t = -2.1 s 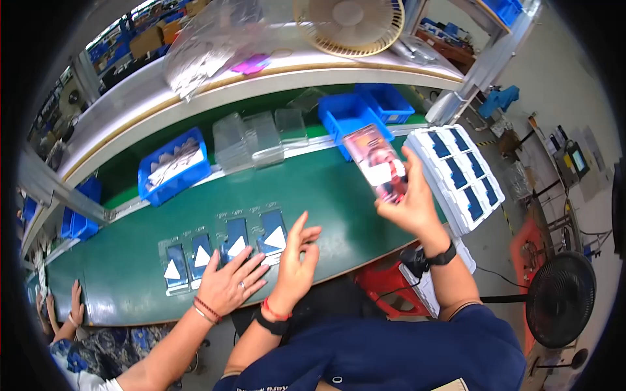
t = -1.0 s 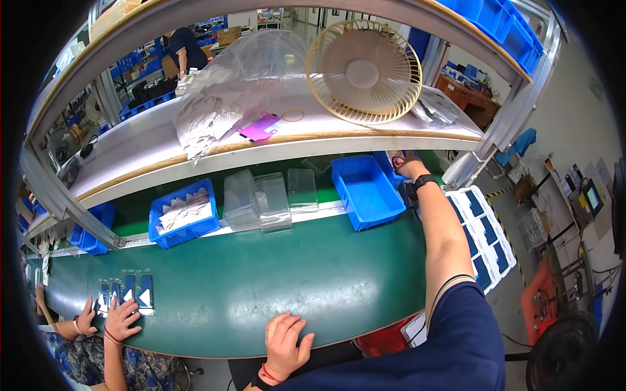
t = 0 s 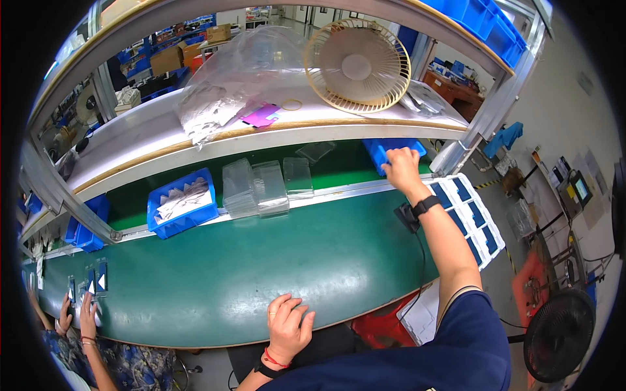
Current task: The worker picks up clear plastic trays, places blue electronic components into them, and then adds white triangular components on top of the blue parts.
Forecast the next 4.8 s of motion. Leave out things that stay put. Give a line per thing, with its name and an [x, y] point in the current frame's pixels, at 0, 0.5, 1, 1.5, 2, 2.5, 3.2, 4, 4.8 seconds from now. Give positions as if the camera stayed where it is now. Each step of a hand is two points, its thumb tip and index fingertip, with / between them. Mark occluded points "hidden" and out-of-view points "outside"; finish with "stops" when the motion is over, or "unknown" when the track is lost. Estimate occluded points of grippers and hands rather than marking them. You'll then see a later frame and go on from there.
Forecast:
clear plastic tray: hidden hidden hidden hidden hidden hidden hidden [309, 181] [263, 290]
clear plastic tray: hidden hidden hidden hidden hidden hidden hidden [311, 183] [277, 284]
clear plastic tray: hidden hidden hidden [313, 156] [325, 210] [298, 289] [321, 272] stops
clear plastic tray: hidden hidden hidden [311, 156] [323, 212] [299, 289] [360, 250] stops
left hand: [310, 314]/[305, 310] [311, 314]/[305, 312] [313, 314]/[307, 312] [311, 314]/[306, 313] [293, 295]/[295, 291] [290, 280]/[291, 281] [307, 271]/[304, 262] [313, 280]/[311, 270] [246, 286]/[248, 287]
right hand: [384, 168]/[388, 163] [388, 158]/[392, 150] [379, 155]/[386, 144] [312, 166]/[314, 162] [344, 239]/[345, 229] [312, 306]/[312, 276] [345, 233]/[360, 208] [305, 188]/[318, 168] [274, 288]/[279, 250]

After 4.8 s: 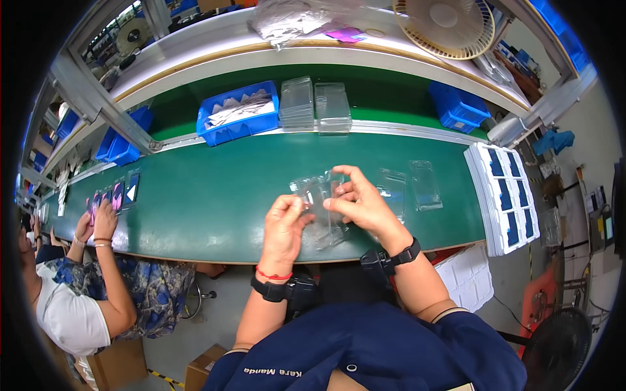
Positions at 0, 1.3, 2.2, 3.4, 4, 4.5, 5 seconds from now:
clear plastic tray: hidden hidden [361, 135] [227, 212] [272, 190] [267, 199] [268, 194]
clear plastic tray: [313, 208] [287, 208] stops
clear plastic tray: hidden hidden [365, 140] [396, 192] [402, 195] [408, 194] [408, 194]
left hand: [296, 200]/[298, 202] [300, 226]/[277, 208] [307, 217]/[304, 207] [206, 201]/[209, 201] [289, 225]/[276, 200] [270, 219]/[256, 203] [265, 217]/[255, 206]
right hand: [327, 206]/[337, 171] [301, 115]/[299, 110] [378, 179]/[376, 164] [387, 218]/[399, 167] [388, 228]/[406, 193] [518, 218]/[525, 214] [523, 217]/[532, 217]

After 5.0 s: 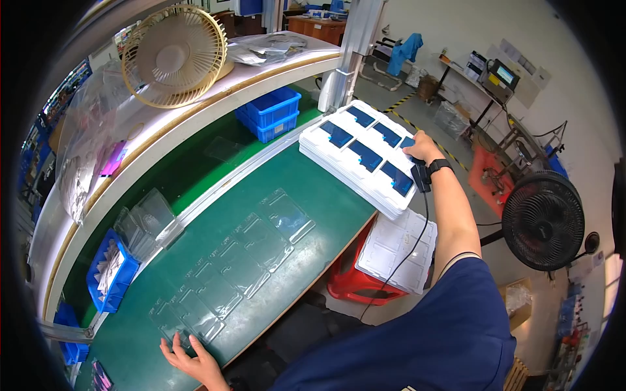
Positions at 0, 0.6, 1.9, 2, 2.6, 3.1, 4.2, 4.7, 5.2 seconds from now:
blue electronic component: [408, 143] [395, 166] [358, 138] [354, 138] [349, 105] [322, 120] [201, 322] [189, 349] [187, 345]
blue electronic component: [397, 178] [396, 184] [357, 139] [353, 139] [348, 105] [321, 120] [203, 322] [187, 352] [182, 354]
blue electronic component: [387, 134] [387, 134] [358, 139] [354, 139] [350, 105] [322, 120] [199, 327] [181, 360] [176, 365]
blue electronic component: [366, 155] [366, 155] [360, 142] [353, 140] [348, 104] [320, 119] [197, 331] [179, 362] [175, 366]
blue electronic component: [360, 116] [360, 116] [360, 116] [360, 116] [350, 107] [323, 121] [206, 320] [184, 353] [181, 358]
blue electronic component: [336, 134] [336, 134] [336, 134] [336, 134] [336, 134] [335, 137] [200, 330] [179, 361] [175, 365]
left hand: [187, 340]/[174, 337] [188, 342]/[177, 338] [187, 343]/[180, 341] [187, 344]/[180, 341] [188, 350]/[183, 348] [188, 349]/[184, 348] [240, 330]/[220, 299] [212, 351]/[199, 331] [211, 351]/[193, 336]
right hand: [406, 150]/[417, 141] [384, 177]/[399, 163] [353, 157]/[367, 144] [354, 154]/[365, 141] [350, 117]/[359, 106] [328, 129]/[334, 119] [202, 320]/[195, 290] [205, 338]/[205, 330] [198, 339]/[189, 332]

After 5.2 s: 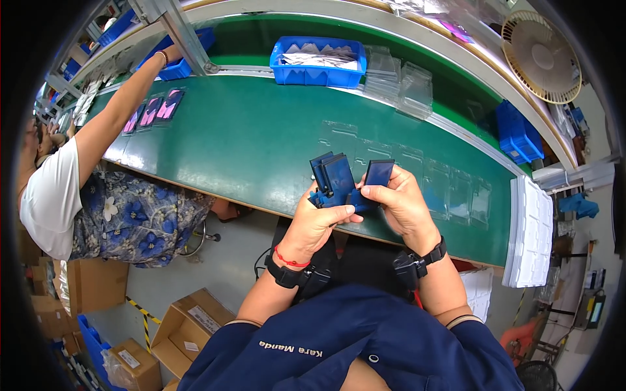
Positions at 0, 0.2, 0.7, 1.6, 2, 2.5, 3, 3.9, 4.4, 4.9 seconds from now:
blue electronic component: [373, 184] [372, 182] [349, 149] [338, 157] stops
blue electronic component: [338, 181] [340, 179] [311, 185] [385, 171] [379, 176] [390, 169] stops
blue electronic component: [334, 181] [335, 179] [305, 186] [344, 191] [358, 192] [412, 182] [418, 180] stops
blue electronic component: [329, 181] [330, 180] [301, 187] [332, 192] [340, 193] [373, 194] [396, 199] [435, 193] stops
blue electronic component: [324, 180] [325, 179] [295, 188] [327, 192] [332, 192] [366, 193] [384, 194] [397, 196] [398, 195] [448, 200]
blue electronic component: [320, 179] [322, 178] [291, 188] [321, 193] [324, 192] [358, 193] [373, 193] [388, 192] [388, 194] [415, 201]
left hand: [351, 207]/[348, 180] [352, 206]/[347, 178] [316, 206]/[311, 177] [341, 215]/[339, 183] [348, 213]/[343, 187] [366, 217]/[368, 189] [379, 218]/[379, 192] [385, 211]/[387, 188] [386, 212]/[390, 190] [410, 221]/[411, 195]
right hand: [364, 189]/[362, 175] [363, 184]/[363, 172] [348, 144]/[358, 140] [385, 171]/[395, 164] [377, 183]/[388, 177] [414, 180]/[423, 180] [398, 200]/[401, 191] [436, 205]/[435, 194] [435, 205]/[432, 191] [452, 202]/[450, 208]

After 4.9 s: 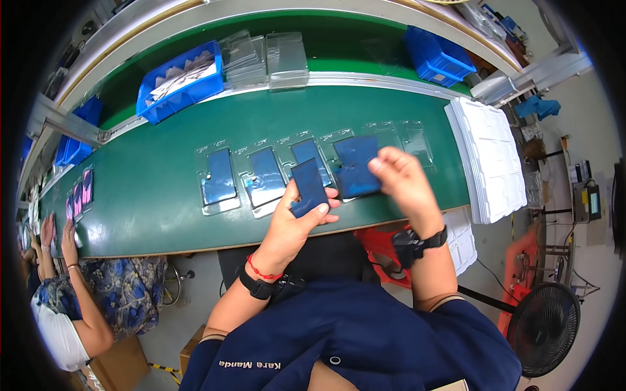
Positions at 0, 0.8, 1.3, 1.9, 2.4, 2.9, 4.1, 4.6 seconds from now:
clear plastic tray: [217, 177] [217, 177] [217, 174] [118, 190] [129, 192] stops
clear plastic tray: [263, 178] [263, 178] [267, 169] [139, 188] [151, 194] stops
clear plastic tray: [306, 156] [306, 156] [306, 156] [157, 182] [174, 180] stops
clear plastic tray: [342, 144] [342, 144] [342, 144] [181, 183] [194, 183] stops
clear plastic tray: [382, 137] [382, 137] [382, 137] [218, 173] [236, 170] stops
clear plastic tray: [417, 144] [417, 144] [411, 153] [266, 160] [278, 159] stops
blue electronic component: [219, 176] [219, 176] [219, 171] [119, 187] [131, 190] stops
blue electronic component: [265, 176] [265, 176] [270, 169] [140, 188] [154, 192] stops
blue electronic component: [308, 155] [308, 155] [308, 155] [158, 180] [176, 178] stops
blue electronic component: [349, 161] [351, 160] [351, 160] [190, 178] [211, 178] stops
blue electronic component: [357, 166] [389, 152] [389, 152] [216, 172] [237, 168] stops
blue electronic component: [308, 189] [371, 174] [413, 153] [264, 159] [279, 159] stops
white triangular piece: hidden hidden hidden hidden hidden hidden [149, 206] [133, 192]
white triangular piece: hidden hidden hidden hidden hidden hidden [156, 202] [149, 223]
white triangular piece: hidden hidden hidden hidden hidden hidden [148, 208] [144, 230]
white triangular piece: hidden hidden hidden hidden hidden hidden [157, 202] [153, 223]
white triangular piece: hidden hidden hidden hidden hidden hidden [152, 205] [150, 228]
white triangular piece: hidden hidden hidden hidden hidden hidden [166, 196] [164, 217]
small bunch of white triangular pieces: hidden hidden hidden hidden hidden [181, 77] [158, 202] [157, 224]
left hand: [325, 205]/[319, 174] [345, 207]/[329, 157] [280, 195]/[256, 166] [162, 202]/[142, 180] [177, 202]/[152, 180] [184, 199]/[159, 182] [152, 201]/[150, 188] [149, 221]/[142, 213]
right hand: [372, 162]/[374, 169] [381, 168]/[381, 165] [418, 152]/[427, 150] [279, 166]/[292, 149] [195, 84]/[195, 75] [183, 82]/[179, 79] [147, 191]/[152, 189] [131, 179]/[137, 177]

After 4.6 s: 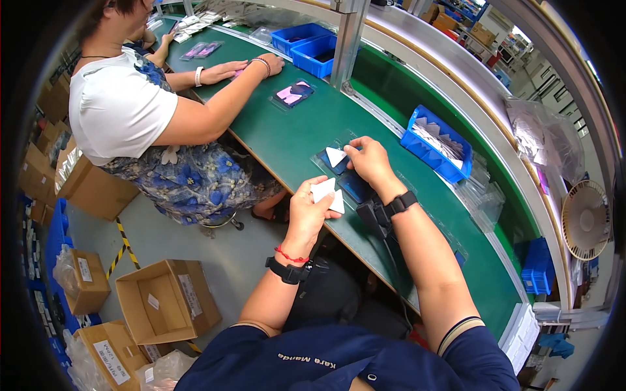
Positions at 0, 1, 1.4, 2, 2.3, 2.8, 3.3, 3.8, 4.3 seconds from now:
clear plastic tray: [458, 258] [458, 258] [458, 258] [458, 258] [458, 258] [458, 258] [458, 258] [427, 246] [385, 186]
blue electronic component: [459, 258] [459, 258] [459, 258] [459, 258] [459, 258] [459, 258] [459, 258] [428, 245] [385, 186]
white triangular piece: [324, 190] [362, 181] stops
white triangular piece: [326, 193] hidden hidden [388, 212] stops
white triangular piece: [328, 195] [342, 203] [382, 210] [408, 233] stops
white triangular piece: [329, 196] [346, 207] [374, 212] [417, 237] [424, 244] [436, 256] stops
white triangular piece: [332, 198] [348, 211] [366, 212] [391, 239] [426, 250] [445, 264] [440, 269] [421, 245] [387, 189]
small bunch of white triangular pieces: [334, 200] [352, 213] [370, 215] [397, 242] [405, 246] [406, 221] hidden hidden hidden
left hand: [333, 193]/[327, 178] [357, 209]/[352, 188] [379, 216]/[376, 197] [402, 248]/[407, 219] [411, 256]/[414, 232] [414, 221]/[419, 213] [427, 138]/[431, 127] [353, 206]/[336, 172] [385, 242]/[389, 213]
right hand: [346, 148]/[347, 151] [386, 188]/[388, 188] [384, 222]/[389, 216] [422, 237]/[421, 236] [427, 253]/[431, 249] [443, 277]/[451, 268] [454, 288]/[456, 281] [430, 256]/[430, 251] [430, 236]/[427, 225]

